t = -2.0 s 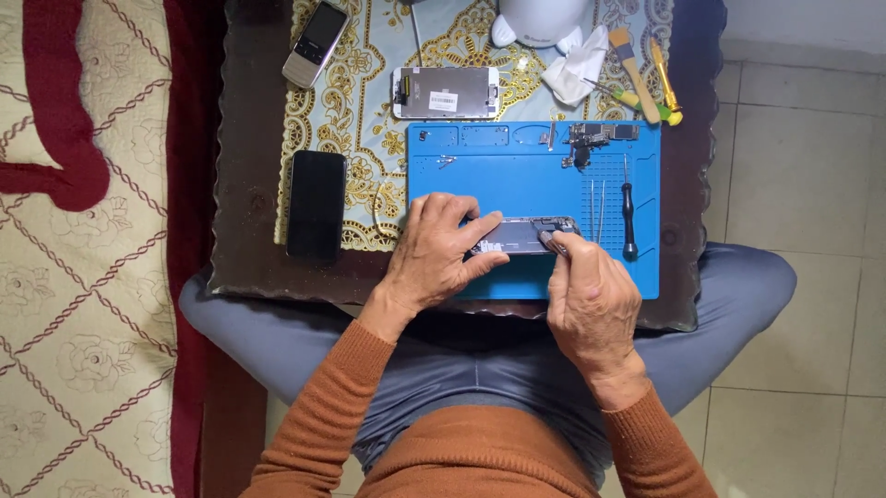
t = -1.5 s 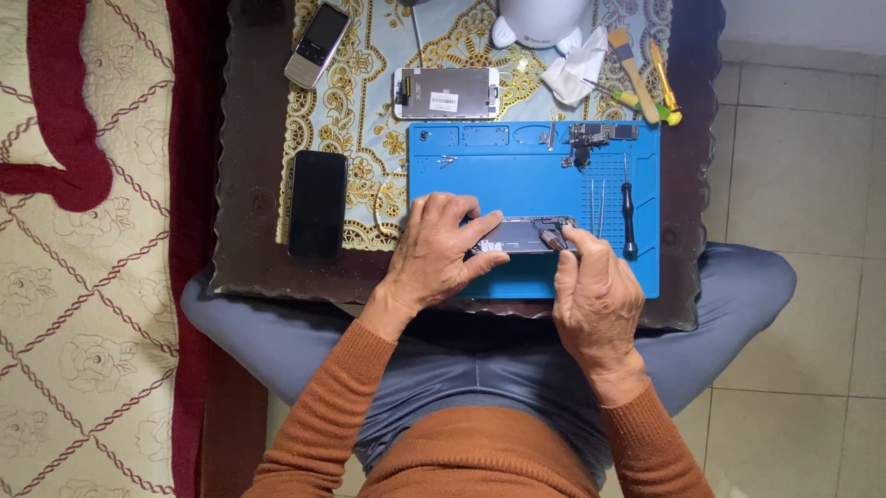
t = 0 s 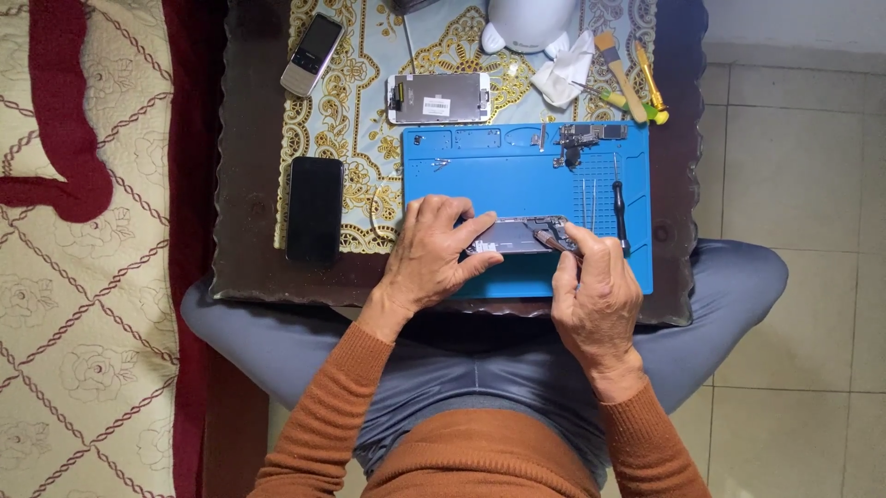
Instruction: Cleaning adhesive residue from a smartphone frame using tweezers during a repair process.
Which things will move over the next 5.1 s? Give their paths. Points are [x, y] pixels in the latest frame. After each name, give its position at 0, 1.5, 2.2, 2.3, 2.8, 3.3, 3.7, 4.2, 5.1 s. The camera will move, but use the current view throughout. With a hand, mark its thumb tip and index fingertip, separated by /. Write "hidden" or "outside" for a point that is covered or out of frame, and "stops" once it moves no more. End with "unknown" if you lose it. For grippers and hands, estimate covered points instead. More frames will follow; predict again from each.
copper and black precision screwdriver: [566, 241] [549, 189] [540, 189] [540, 188] [598, 227] [609, 244] [617, 234] [608, 238] [610, 233]
left hand: [501, 259]/[491, 219] [504, 272]/[493, 216] [513, 201]/[513, 158] [514, 201]/[514, 158] [500, 205]/[498, 159] [496, 284]/[485, 217] [496, 273]/[485, 217] [498, 263]/[483, 217] [489, 260]/[477, 217]
right hand: [569, 255]/[567, 226] [562, 199]/[549, 184] [550, 202]/[541, 188] [552, 203]/[541, 190] [610, 243]/[604, 227] [622, 273]/[611, 252] [627, 260]/[623, 242] [595, 281]/[597, 258] [596, 276]/[608, 257]

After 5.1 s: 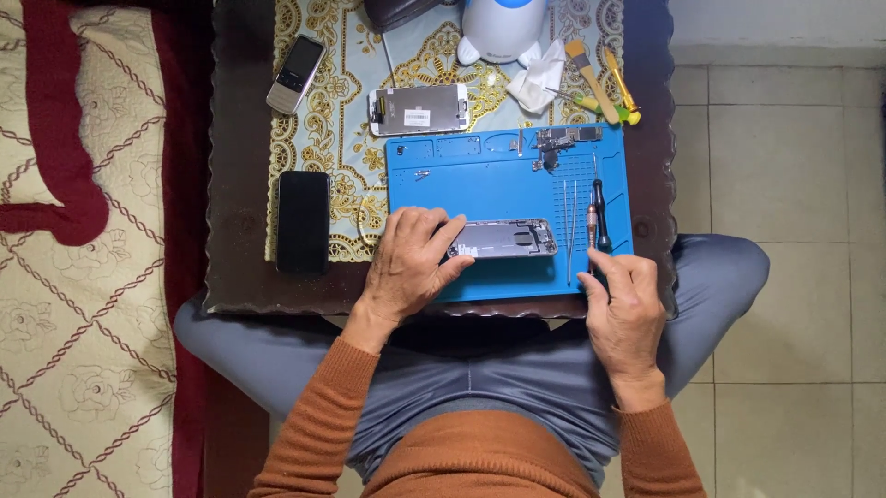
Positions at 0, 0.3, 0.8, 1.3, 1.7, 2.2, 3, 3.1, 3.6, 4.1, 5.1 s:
metal tweezers: [569, 232] [569, 232] [569, 230] [571, 231] [569, 231] [568, 233] [578, 243] [586, 246] [595, 229] [576, 226] [575, 224]
left hand: [474, 261]/[461, 220] [475, 260]/[461, 218] [474, 259]/[461, 219] [473, 259]/[460, 219] [474, 260]/[460, 218] [472, 259]/[461, 219] [477, 267]/[459, 217] [477, 266]/[458, 216] [505, 262]/[489, 212] [504, 261]/[488, 212] [505, 259]/[510, 213]
right hand: [581, 272]/[591, 253] [562, 274]/[575, 273] [563, 275]/[579, 276] [563, 278]/[579, 277] [567, 279]/[581, 279] [586, 270]/[598, 275] [588, 280]/[600, 291] [606, 276]/[614, 289] [585, 225]/[588, 215] [557, 222]/[553, 217] [555, 220]/[554, 217]

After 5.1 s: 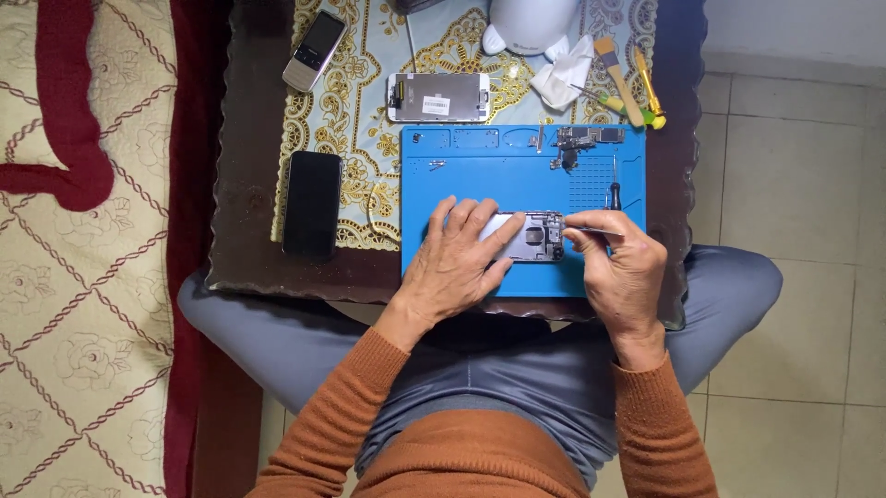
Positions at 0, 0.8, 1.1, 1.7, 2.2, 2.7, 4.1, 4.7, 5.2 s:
metal tweezers: [588, 230] [593, 228] [594, 229] [590, 226] [587, 227] [586, 233] [585, 228] [568, 173] [569, 173]
right hand: [568, 224]/[568, 221] [572, 220]/[572, 220] [574, 221]/[574, 219] [571, 219]/[571, 218] [571, 219]/[570, 218] [566, 226]/[566, 225] [571, 224]/[572, 222] [557, 167]/[556, 168] [557, 170]/[557, 166]

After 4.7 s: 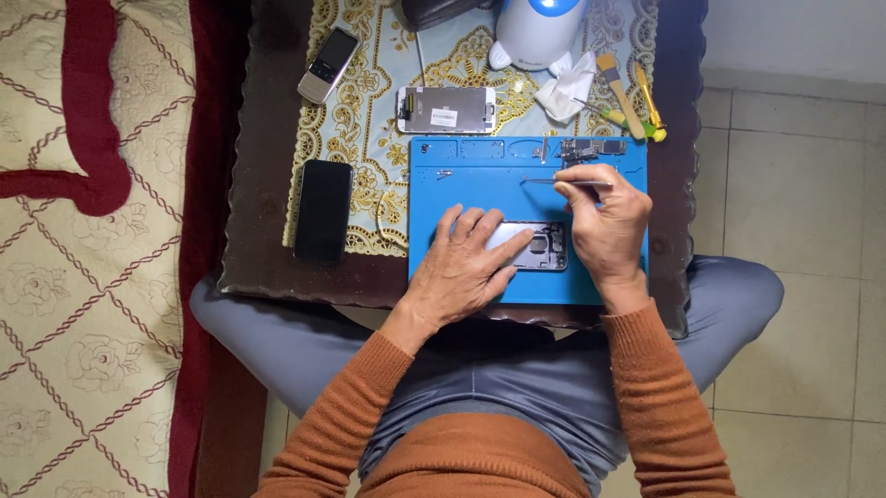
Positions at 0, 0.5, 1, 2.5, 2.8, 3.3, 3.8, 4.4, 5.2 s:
metal tweezers: [570, 183] [572, 183] [583, 242] [579, 226] [584, 224] [585, 237] [582, 233] stops
right hand: [560, 177]/[559, 177] [560, 179]/[560, 175] [565, 235]/[566, 233] [567, 223]/[567, 221] [574, 217]/[572, 216] [571, 231]/[573, 231] [568, 228]/[571, 227] stops

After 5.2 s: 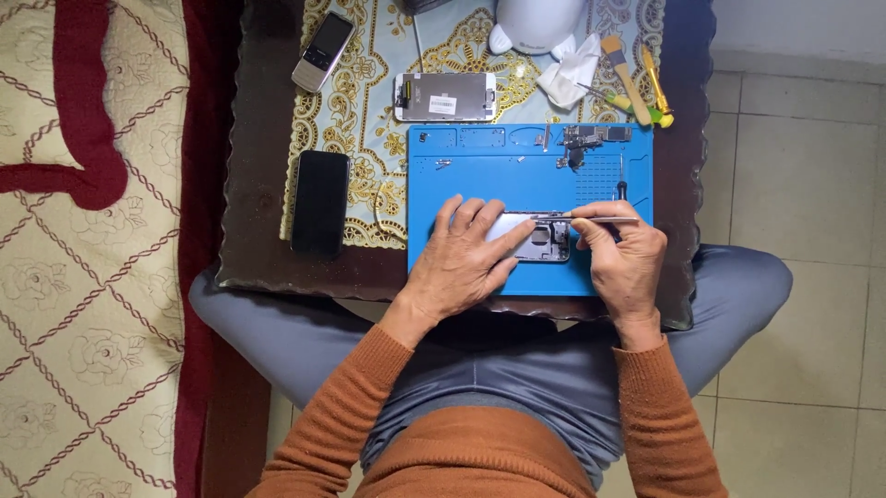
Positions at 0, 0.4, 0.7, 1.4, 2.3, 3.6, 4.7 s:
metal tweezers: [587, 219] [590, 220] [593, 192] [564, 160] [601, 176] [607, 233] [593, 226]
left hand: [518, 261]/[530, 224] [516, 261]/[530, 224] [516, 260]/[530, 223] [517, 260]/[531, 223] [515, 261]/[529, 223] [523, 259]/[519, 220] [513, 256]/[512, 225]
right hand: [575, 214]/[571, 215] [579, 214]/[574, 215] [582, 185]/[577, 185] [558, 155]/[555, 155] [595, 164]/[591, 160] [597, 255]/[590, 235] [599, 271]/[606, 250]

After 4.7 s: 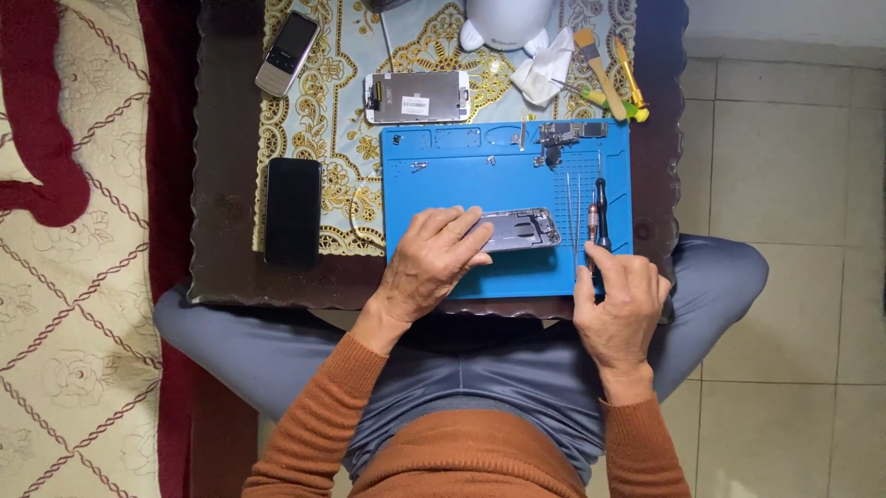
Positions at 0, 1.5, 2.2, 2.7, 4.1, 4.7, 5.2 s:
copper and black precision screwdriver: [592, 228] [595, 250] [560, 247] stops
right hand: [582, 268]/[588, 247] [608, 270]/[598, 256] [572, 265]/[563, 253] stops

